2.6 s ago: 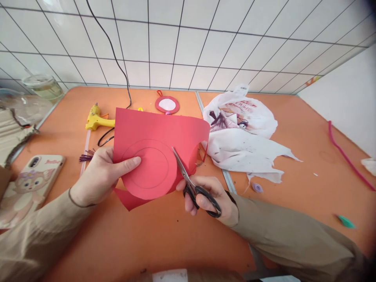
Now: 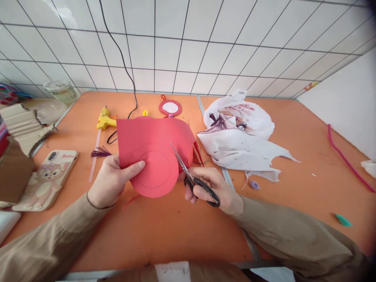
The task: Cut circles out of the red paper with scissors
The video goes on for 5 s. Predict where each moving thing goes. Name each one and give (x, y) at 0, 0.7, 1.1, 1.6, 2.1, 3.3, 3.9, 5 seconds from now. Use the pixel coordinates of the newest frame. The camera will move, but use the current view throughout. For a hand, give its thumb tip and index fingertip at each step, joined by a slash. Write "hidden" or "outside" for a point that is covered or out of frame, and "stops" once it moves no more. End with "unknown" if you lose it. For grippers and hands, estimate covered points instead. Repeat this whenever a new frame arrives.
right hand: (193, 190)/(179, 183) (191, 192)/(184, 186) (191, 192)/(186, 187) (191, 193)/(184, 187) (191, 191)/(188, 189) (190, 189)/(182, 185) (188, 188)/(181, 186) (191, 189)/(179, 186)

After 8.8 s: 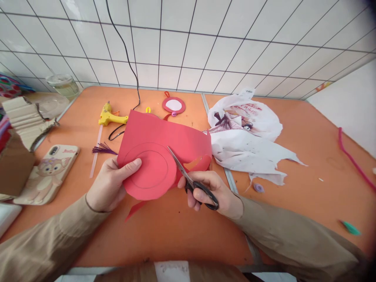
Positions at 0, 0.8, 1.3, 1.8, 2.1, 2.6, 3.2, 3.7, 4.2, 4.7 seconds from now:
red paper sheet with drawn circles: (160, 150) (159, 151) (159, 152) (160, 156) (161, 157) (161, 157) (160, 156) (161, 157) (164, 159) (164, 162)
left hand: (144, 159)/(146, 157) (142, 159)/(145, 158) (141, 159)/(142, 160) (143, 163)/(147, 160) (146, 165)/(149, 162) (145, 165)/(148, 164) (145, 163)/(148, 162) (146, 165)/(149, 164) (150, 169)/(152, 169) (150, 169)/(155, 166)

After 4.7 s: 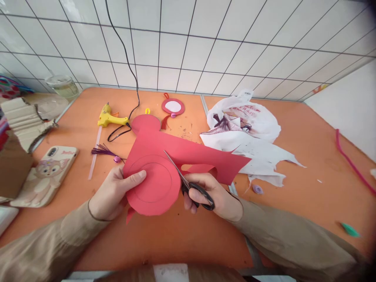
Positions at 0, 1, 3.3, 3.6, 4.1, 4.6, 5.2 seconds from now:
red paper sheet with drawn circles: (163, 164) (158, 156) hidden (138, 151) (147, 161) (148, 166) (150, 168)
black-handled scissors: (186, 183) (188, 183) (189, 179) (193, 177) (198, 179) (192, 178) (189, 188)
left hand: (149, 171)/(154, 167) (142, 166)/(146, 159) unknown
right hand: (188, 190)/(182, 194) (193, 191)/(175, 188) (197, 188)/(179, 184) (202, 189)/(184, 179) (208, 196)/(188, 182) (202, 193)/(184, 184) (198, 202)/(181, 194)

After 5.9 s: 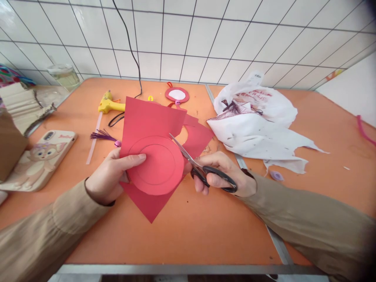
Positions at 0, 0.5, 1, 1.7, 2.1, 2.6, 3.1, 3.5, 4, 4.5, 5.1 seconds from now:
left hand: (149, 155)/(152, 147) (149, 155)/(152, 152) (150, 156)/(153, 152) (148, 155)/(151, 150) (148, 155)/(151, 150) (148, 155)/(151, 149) (146, 155)/(151, 149) (142, 148)/(149, 147) stops

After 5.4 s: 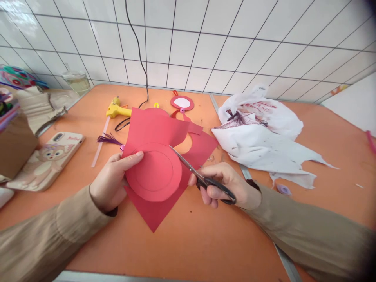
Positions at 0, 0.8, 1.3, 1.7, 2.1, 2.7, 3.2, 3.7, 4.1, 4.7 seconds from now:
red paper sheet with drawn circles: (154, 153) (154, 153) (159, 157) (160, 161) stops
right hand: (207, 190)/(193, 187) (207, 192)/(192, 187) (211, 194)/(193, 190) (212, 199)/(193, 192) (212, 199)/(194, 193) (211, 199)/(192, 192) (210, 199)/(195, 194) (212, 201)/(201, 196) (210, 200)/(194, 193) (210, 201)/(194, 194)

